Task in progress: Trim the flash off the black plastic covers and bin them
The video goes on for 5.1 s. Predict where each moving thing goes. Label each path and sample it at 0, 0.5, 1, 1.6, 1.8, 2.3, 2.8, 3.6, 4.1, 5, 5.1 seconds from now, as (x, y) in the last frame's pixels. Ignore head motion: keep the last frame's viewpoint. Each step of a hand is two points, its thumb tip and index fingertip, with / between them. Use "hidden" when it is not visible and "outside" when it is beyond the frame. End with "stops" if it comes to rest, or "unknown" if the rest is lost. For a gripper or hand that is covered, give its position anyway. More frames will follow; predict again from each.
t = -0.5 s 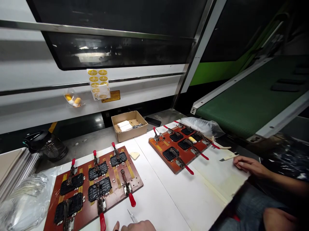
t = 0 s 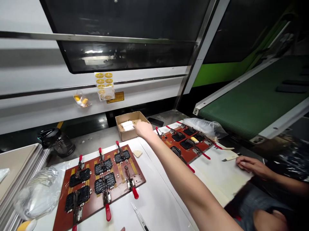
slim utility knife: (140, 218) (138, 220) outside outside outside outside outside outside (114, 229) outside outside
right hand: (133, 121)/(138, 124) (141, 227)/(144, 217) outside outside outside outside outside outside (115, 230)/(119, 222) outside outside

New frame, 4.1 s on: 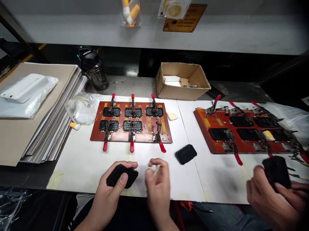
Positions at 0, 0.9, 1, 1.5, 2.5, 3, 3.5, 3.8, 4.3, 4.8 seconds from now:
black plastic cover: (122, 176) (130, 173) (128, 173) (126, 174) (128, 180) (104, 175) (92, 164) (86, 159) stops
black plastic cover: (186, 154) (186, 154) (186, 154) (186, 154) (186, 154) (186, 154) (186, 154) (186, 154) (159, 163) (193, 133)
slim utility knife: (154, 170) (131, 185) (128, 185) (133, 178) (143, 173) (133, 183) (158, 171) (164, 174) stops
left hand: (126, 171)/(130, 166) (130, 178)/(141, 163) (129, 177)/(140, 163) (125, 177)/(136, 164) (123, 175)/(135, 163) (101, 170)/(102, 160) unknown
right hand: (146, 166)/(149, 162) (129, 188)/(130, 199) (129, 186)/(132, 199) (133, 181)/(133, 194) (138, 170)/(137, 180) (129, 178)/(128, 184) (159, 176)/(154, 169) (194, 152)/(198, 144) (167, 191)/(164, 181) (204, 133)/(198, 135)

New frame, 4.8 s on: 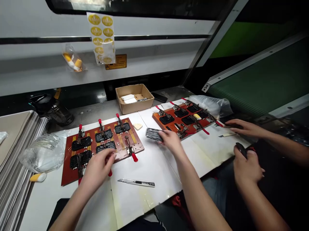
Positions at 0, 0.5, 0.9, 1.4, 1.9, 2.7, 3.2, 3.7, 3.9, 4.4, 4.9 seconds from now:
black plastic cover: (154, 134) (128, 138) stops
black plastic cover: (105, 148) (105, 148) (105, 148) (105, 148) (105, 148) (75, 157) (69, 199) outside (79, 222) (91, 212) (90, 212)
slim utility knife: (137, 183) (137, 183) (137, 183) (137, 183) (137, 183) (137, 183) (137, 183) (125, 182) (128, 183) (92, 230) (91, 227)
red-handled toggle clamp: (110, 171) (110, 171) (110, 171) (110, 171) (108, 165) (106, 160) stops
left hand: (116, 154)/(118, 151) (124, 145)/(124, 133) (124, 145)/(124, 137) (100, 143)/(104, 139) (101, 153)/(103, 147) (72, 155)/(71, 145) unknown
right hand: (157, 132)/(156, 135) (129, 132)/(130, 133) (132, 147)/(138, 156) (134, 155)/(140, 164) (98, 169)/(104, 176) (78, 167)/(83, 154) (124, 110)/(122, 119) (126, 189)/(125, 185) (129, 181)/(130, 184) outside (89, 229)/outside

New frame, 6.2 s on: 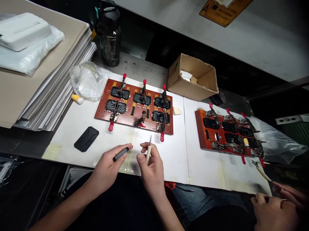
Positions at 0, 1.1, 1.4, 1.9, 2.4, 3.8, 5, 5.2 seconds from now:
black plastic cover: (121, 154) (120, 150) (120, 151) (120, 151) (118, 152) (115, 153) (106, 145) (106, 145)
slim utility knife: (149, 152) (118, 160) (118, 161) (121, 159) (134, 150) (136, 153) (147, 151) (147, 151)
small yellow and white bottle: (77, 99) (77, 99) (77, 99) (77, 99) (77, 99) hidden (90, 122) (117, 164)
left hand: (128, 152)/(133, 145) (123, 151)/(130, 143) (122, 153)/(129, 144) (119, 156)/(129, 144) (121, 152)/(128, 145) (111, 147)/(113, 139) (90, 128)/(89, 126) (107, 167)/(112, 162)
right hand: (138, 150)/(139, 147) (118, 162)/(122, 175) (117, 161)/(120, 174) (119, 160)/(123, 174) (134, 150)/(137, 164) (131, 153)/(130, 150) (118, 154)/(119, 148) (112, 162)/(112, 159)

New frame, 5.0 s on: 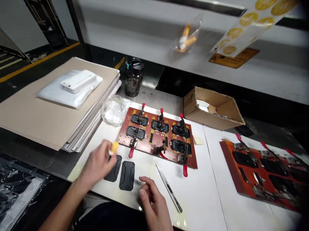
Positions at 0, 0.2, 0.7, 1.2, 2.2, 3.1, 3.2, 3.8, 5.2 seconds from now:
small yellow and white bottle: (113, 148) (138, 201) (134, 184) (130, 185) (145, 173) (142, 180) (143, 178) (133, 182) (104, 172)
left hand: (114, 155)/(114, 153) (127, 203)/(133, 198) (126, 187)/(132, 166) (127, 191)/(135, 169) (128, 192)/(134, 166) (117, 183)/(120, 156) (114, 180)/(118, 155) (126, 189)/(133, 167) (105, 181)/(110, 157)
right hand: (140, 189)/(139, 180) (134, 199)/(133, 194) (133, 186)/(131, 180) (131, 190)/(128, 185) (141, 176)/(140, 169) (138, 183)/(140, 175) (140, 181)/(141, 173) (136, 184)/(133, 177) (109, 176)/(110, 171)

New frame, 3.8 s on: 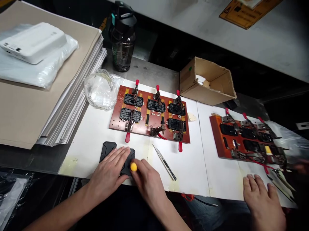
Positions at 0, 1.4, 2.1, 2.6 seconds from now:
small yellow and white bottle: (134, 167) (106, 162) (105, 167) (114, 162)
left hand: (126, 171)/(131, 151) (103, 168)/(104, 144) (101, 171)/(102, 145) (100, 174)/(102, 149)
right hand: (135, 166)/(131, 160) (107, 165)/(106, 159) (105, 169)/(103, 163) (111, 169)/(111, 163)

